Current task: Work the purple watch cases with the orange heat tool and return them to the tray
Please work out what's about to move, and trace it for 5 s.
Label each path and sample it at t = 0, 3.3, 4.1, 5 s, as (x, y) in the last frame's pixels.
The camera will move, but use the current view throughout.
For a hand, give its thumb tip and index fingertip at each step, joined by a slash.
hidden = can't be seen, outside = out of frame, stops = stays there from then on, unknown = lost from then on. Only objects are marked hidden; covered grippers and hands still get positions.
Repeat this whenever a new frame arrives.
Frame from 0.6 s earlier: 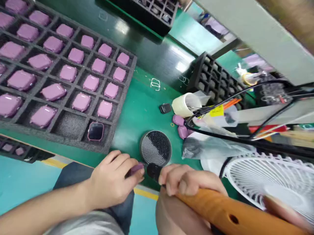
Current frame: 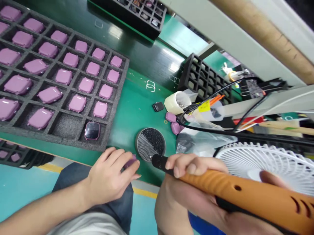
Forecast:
orange electric tool: hidden (189, 179) (243, 177) (249, 202)
purple watch case: (130, 162) (64, 124) stops
purple watch case: (40, 118) (38, 120) (118, 163) (130, 161)
left hand: (135, 171)/(139, 163) (45, 112)/(45, 103) (106, 169)/(121, 159) (132, 171)/(137, 165)

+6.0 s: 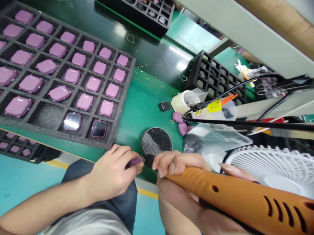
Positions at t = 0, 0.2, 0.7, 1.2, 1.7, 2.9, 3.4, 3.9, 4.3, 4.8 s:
orange electric tool: (233, 198) (230, 197) (262, 190) (253, 178) (258, 193) hidden (230, 197) (224, 197) (250, 202) (251, 182)
left hand: (138, 168)/(141, 164) (138, 167)/(141, 165) (137, 171)/(143, 161) (138, 174)/(141, 163) (141, 175)/(142, 166) (140, 174)/(143, 166) (141, 174)/(142, 166) (141, 173)/(142, 166) (142, 175)/(142, 165) (139, 169)/(139, 163)
right hand: outside/(231, 176) (243, 228)/(226, 170) outside/(255, 163) (276, 213)/(239, 155) outside/(255, 167) unknown

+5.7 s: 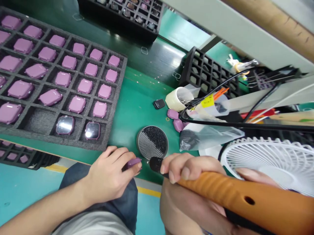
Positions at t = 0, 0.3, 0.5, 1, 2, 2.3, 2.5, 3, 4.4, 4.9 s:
orange electric tool: (240, 197) (229, 194) (222, 191) (215, 192) (235, 175) (243, 197) (231, 192) (219, 190) hidden (212, 174)
purple watch case: (133, 163) (133, 163) (133, 163) (134, 163) (136, 162) (134, 162) (135, 162) (135, 161) (42, 118) (38, 119)
left hand: (134, 170)/(140, 165) (135, 170)/(140, 164) (134, 170)/(140, 164) (135, 169)/(139, 164) (134, 173)/(139, 165) (137, 173)/(139, 166) (137, 174)/(140, 166) (138, 174)/(140, 165) (55, 135)/(46, 107) (17, 112)/(9, 96)

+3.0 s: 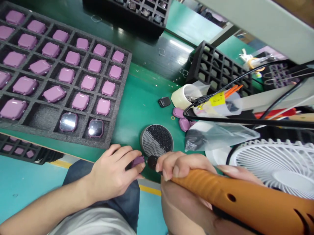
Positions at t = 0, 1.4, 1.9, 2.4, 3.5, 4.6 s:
orange electric tool: (235, 197) hidden (223, 177) (296, 197) (271, 210) (235, 203)
purple watch case: (138, 161) (46, 115) (42, 116) stops
purple watch case: (13, 108) (13, 108) (17, 107) (98, 147) (136, 163) (137, 163)
left hand: (141, 173)/(143, 164) (58, 132)/(50, 104) (22, 108)/(14, 92) (94, 165)/(104, 151) (141, 173)/(145, 165) (142, 169)/(143, 167)

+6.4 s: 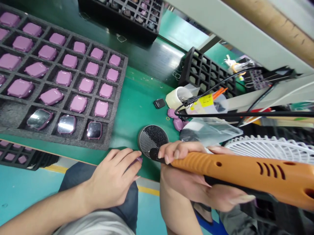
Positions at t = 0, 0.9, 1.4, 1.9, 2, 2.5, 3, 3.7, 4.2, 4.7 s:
orange electric tool: (233, 172) (223, 188) (209, 192) (253, 188) (245, 178) (237, 174) (240, 177) (230, 195) (215, 191) (216, 187)
purple watch case: (138, 160) (134, 163) (135, 163) (133, 162) (133, 165) (136, 167) (134, 163) stops
left hand: (137, 174)/(141, 163) (138, 172)/(141, 166) (138, 172)/(141, 166) (139, 173)/(140, 163) (136, 176)/(142, 165) (136, 176)/(141, 169) (135, 169)/(141, 166) stops
right hand: (266, 201)/(214, 148) (266, 228)/(216, 168) (234, 226)/(196, 171) outside/(234, 164) (281, 214)/(225, 155) (254, 202)/(215, 151) (283, 217)/(220, 156) (264, 234)/(213, 170) (248, 230)/(202, 172) (248, 221)/(199, 161)

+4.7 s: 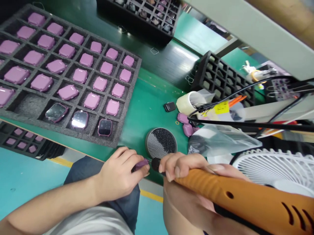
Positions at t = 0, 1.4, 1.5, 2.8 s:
orange electric tool: (235, 196) (264, 176) (263, 176) (270, 204)
right hand: outside/(216, 168) (266, 188)/(246, 152) (266, 189)/(244, 153) unknown

